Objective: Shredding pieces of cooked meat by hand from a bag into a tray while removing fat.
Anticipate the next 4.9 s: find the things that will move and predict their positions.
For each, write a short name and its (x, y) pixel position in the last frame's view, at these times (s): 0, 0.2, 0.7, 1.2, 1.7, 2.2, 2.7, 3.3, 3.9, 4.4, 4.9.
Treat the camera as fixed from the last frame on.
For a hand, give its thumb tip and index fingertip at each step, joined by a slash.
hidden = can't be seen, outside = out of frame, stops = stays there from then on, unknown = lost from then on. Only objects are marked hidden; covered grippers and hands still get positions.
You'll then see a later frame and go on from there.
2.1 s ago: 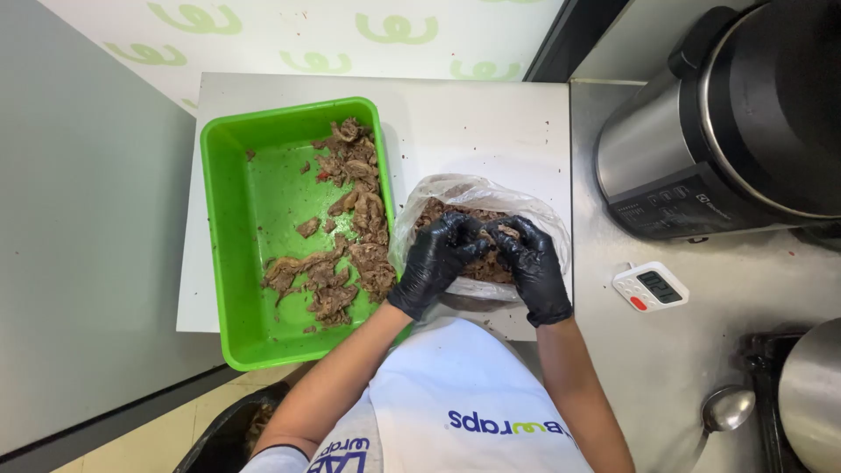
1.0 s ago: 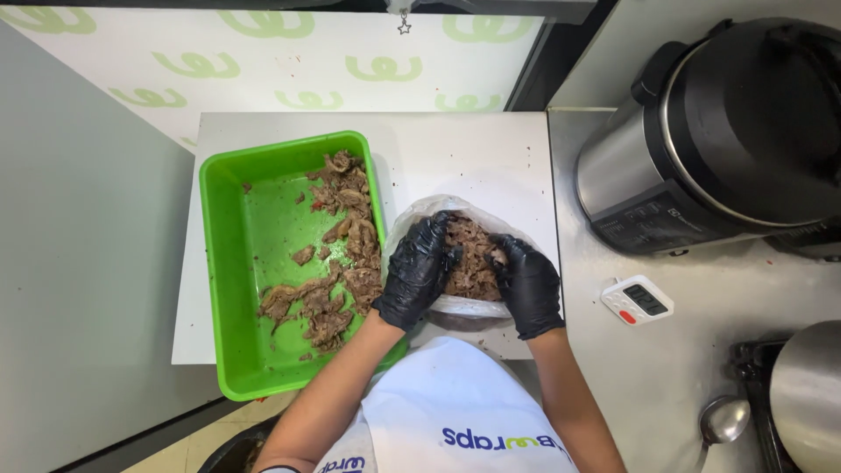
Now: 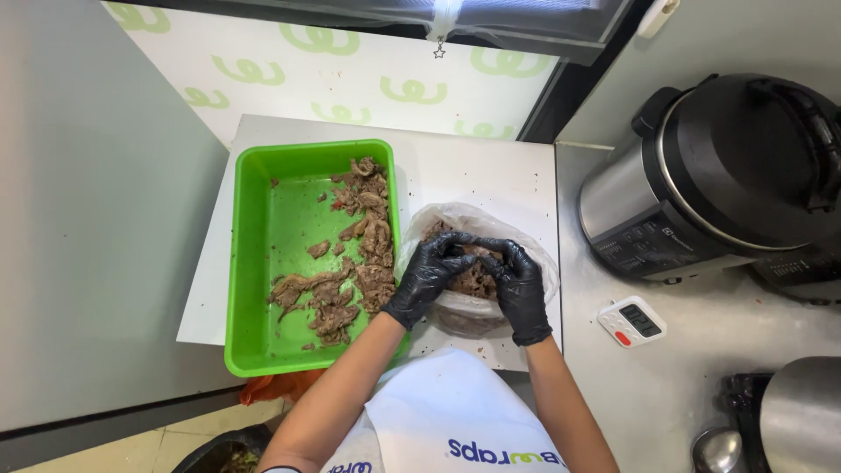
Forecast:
small chunk of brown cooked meat: (476, 251) (482, 256) (473, 262) (475, 261) (476, 259) (477, 261) (487, 255) (486, 255) (485, 256) (495, 262) hidden
left hand: (478, 261)/(475, 239) (481, 259)/(477, 240) (475, 266)/(469, 257) (469, 241)/(474, 227) (482, 271)/(478, 246) (480, 263)/(475, 248) (479, 265)/(475, 249) (476, 257)/(474, 247) (485, 265)/(489, 245) (493, 267)/(492, 255) (470, 264)/(468, 251)
right hand: (478, 258)/(482, 239) (478, 258)/(480, 250) (471, 263)/(477, 254) (499, 246)/(490, 232) (483, 258)/(486, 251) (481, 257)/(486, 253) (478, 259)/(482, 248) (487, 258)/(489, 251) (485, 262)/(488, 244) (486, 270)/(489, 259) (515, 266)/(517, 255)

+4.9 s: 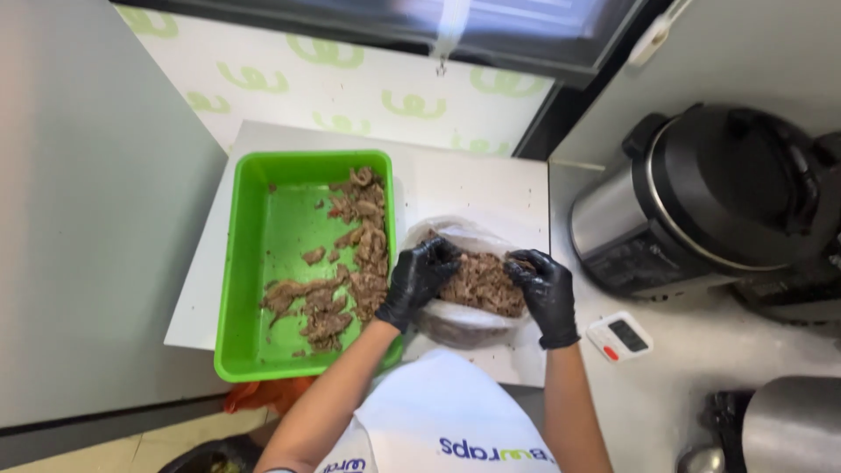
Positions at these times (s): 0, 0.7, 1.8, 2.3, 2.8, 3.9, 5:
left hand: (460, 265)/(458, 254) (454, 258)/(467, 230) (466, 257)/(479, 243) (479, 278)/(477, 261) (473, 268)/(471, 257) (461, 260)/(467, 250) (473, 268)/(474, 259)
right hand: (504, 268)/(506, 258) (477, 276)/(475, 270) (478, 275)/(488, 276) (486, 274)/(485, 268) (475, 275)/(478, 263) (474, 294)/(475, 286) (472, 276)/(478, 262)

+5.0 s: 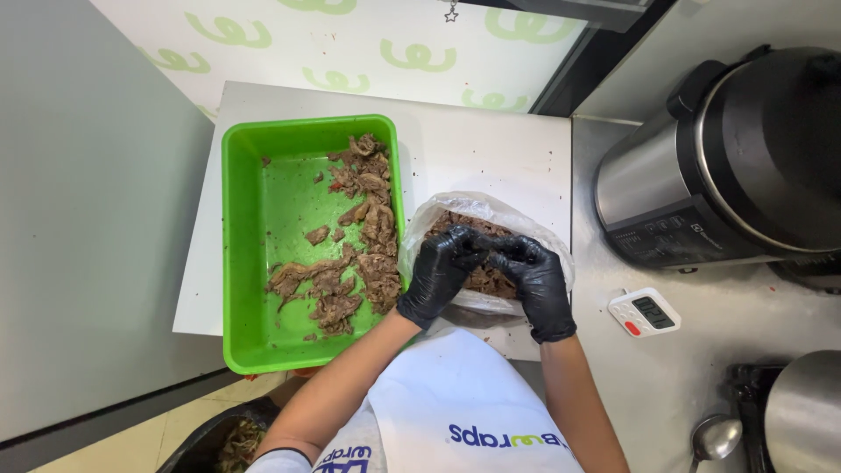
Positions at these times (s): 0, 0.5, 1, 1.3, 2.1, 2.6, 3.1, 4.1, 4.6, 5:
small chunk of brown cooked meat: (484, 248) (483, 253) (496, 255) (503, 257) (488, 243) (501, 257) hidden hidden hidden hidden
left hand: (488, 252)/(489, 242) (495, 265)/(491, 245) (478, 244)/(482, 232) (483, 252)/(488, 238) (485, 253)/(485, 240) (486, 259)/(492, 248) (486, 252)/(484, 239) (470, 234)/(481, 218) (482, 244)/(484, 234) (485, 254)/(484, 248)
right hand: (486, 257)/(492, 242) (492, 256)/(496, 245) (508, 259)/(513, 246) (510, 270)/(509, 239) (480, 253)/(495, 240) (501, 263)/(510, 250) (504, 264)/(496, 251) (499, 241)/(489, 227) (480, 248)/(479, 240) (484, 253)/(488, 245)

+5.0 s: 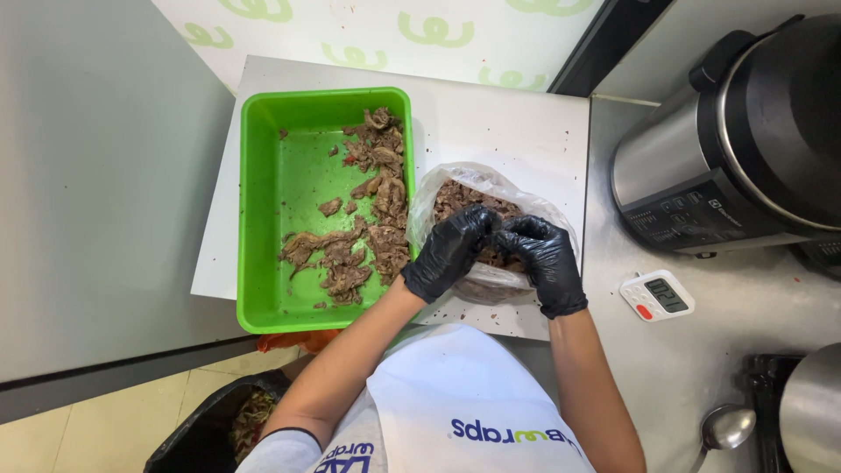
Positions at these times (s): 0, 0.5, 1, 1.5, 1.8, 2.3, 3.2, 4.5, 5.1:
long strip of fatty cooked meat: (302, 247) (302, 247) (302, 247) (302, 247) (334, 235) (327, 237) (322, 226) (505, 199) (507, 171)
left hand: (501, 234)/(500, 228) (484, 247)/(495, 230) (493, 229)/(498, 220) (385, 187)/(394, 175) (350, 218)/(355, 211) (309, 226)/(306, 223) (315, 215)/(321, 217) (496, 194)/(499, 192) (488, 184)/(494, 170)
right hand: (500, 234)/(504, 227) (498, 245)/(504, 240) (527, 215)/(516, 190) (522, 228)/(513, 218) (512, 227)/(505, 217) (351, 300)/(332, 271) (395, 240)/(379, 212) (519, 223)/(530, 212) (530, 221)/(546, 205)

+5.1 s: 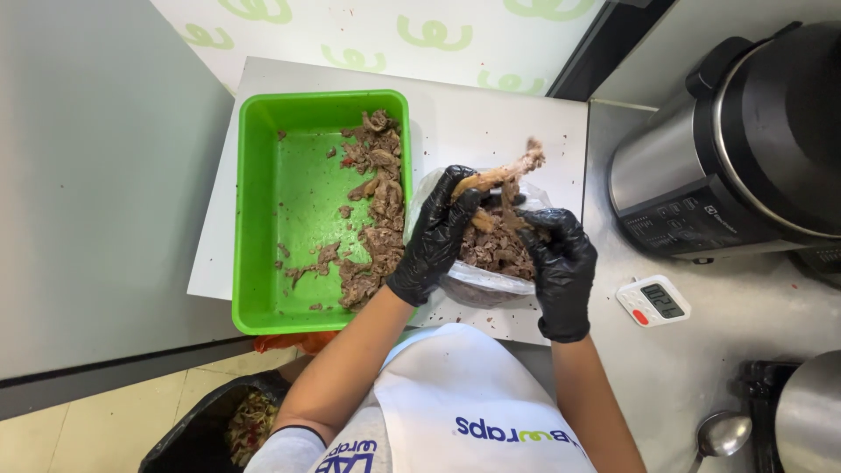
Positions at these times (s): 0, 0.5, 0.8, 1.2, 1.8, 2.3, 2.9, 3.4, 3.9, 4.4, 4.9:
long strip of fatty cooked meat: (491, 180) (475, 194) (503, 220) (502, 225) (502, 230) (492, 228) (492, 223) (497, 217) (493, 216) (479, 211) (490, 234)
left hand: (474, 192)/(481, 178) (464, 189)/(468, 184) (518, 249)/(508, 217) (494, 243)/(499, 213) (502, 248)/(503, 223) (513, 254)/(492, 218) (506, 237)/(494, 217) (506, 224)/(511, 200) (499, 227)/(503, 200) (487, 222)/(485, 195) (512, 252)/(497, 225)
right hand: (517, 229)/(533, 213) (549, 237)/(557, 230) (529, 234)/(548, 225) (532, 243)/(554, 235) (535, 246)/(555, 228) (530, 238)/(558, 231) (513, 239)/(534, 220) (533, 237)/(538, 226) (493, 254)/(517, 235) (520, 253)/(535, 244) (506, 251)/(522, 241)

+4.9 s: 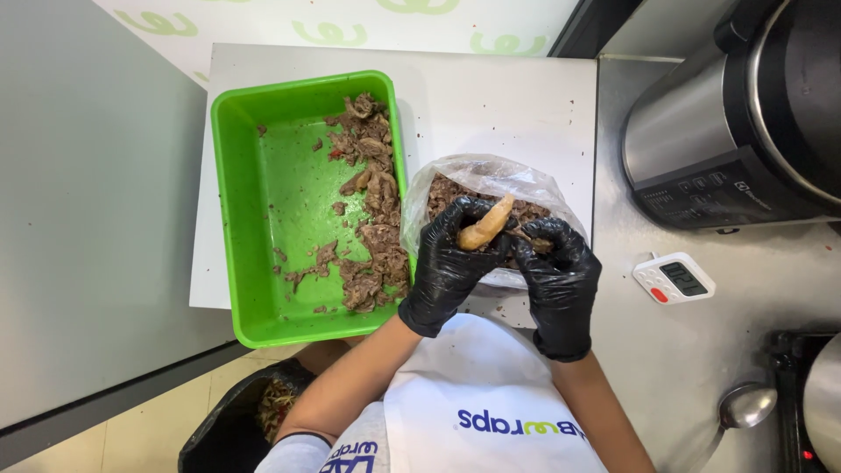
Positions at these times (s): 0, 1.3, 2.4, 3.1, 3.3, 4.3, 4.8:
long strip of fatty cooked meat: (488, 225) (480, 207) (469, 192) (453, 193) (455, 200) (429, 201) (455, 205)
left hand: (514, 241)/(496, 213) (480, 211)/(486, 195) (449, 191)/(455, 191) (470, 209)/(449, 178) (439, 199)/(457, 187) (405, 184)/(410, 190) (435, 186)/(450, 195)
right hand: (508, 238)/(526, 227) (546, 235)/(529, 213) (521, 228)/(540, 218) (525, 238)/(509, 225) (492, 245)/(497, 218) (500, 235)/(503, 224) (505, 237)/(505, 227)

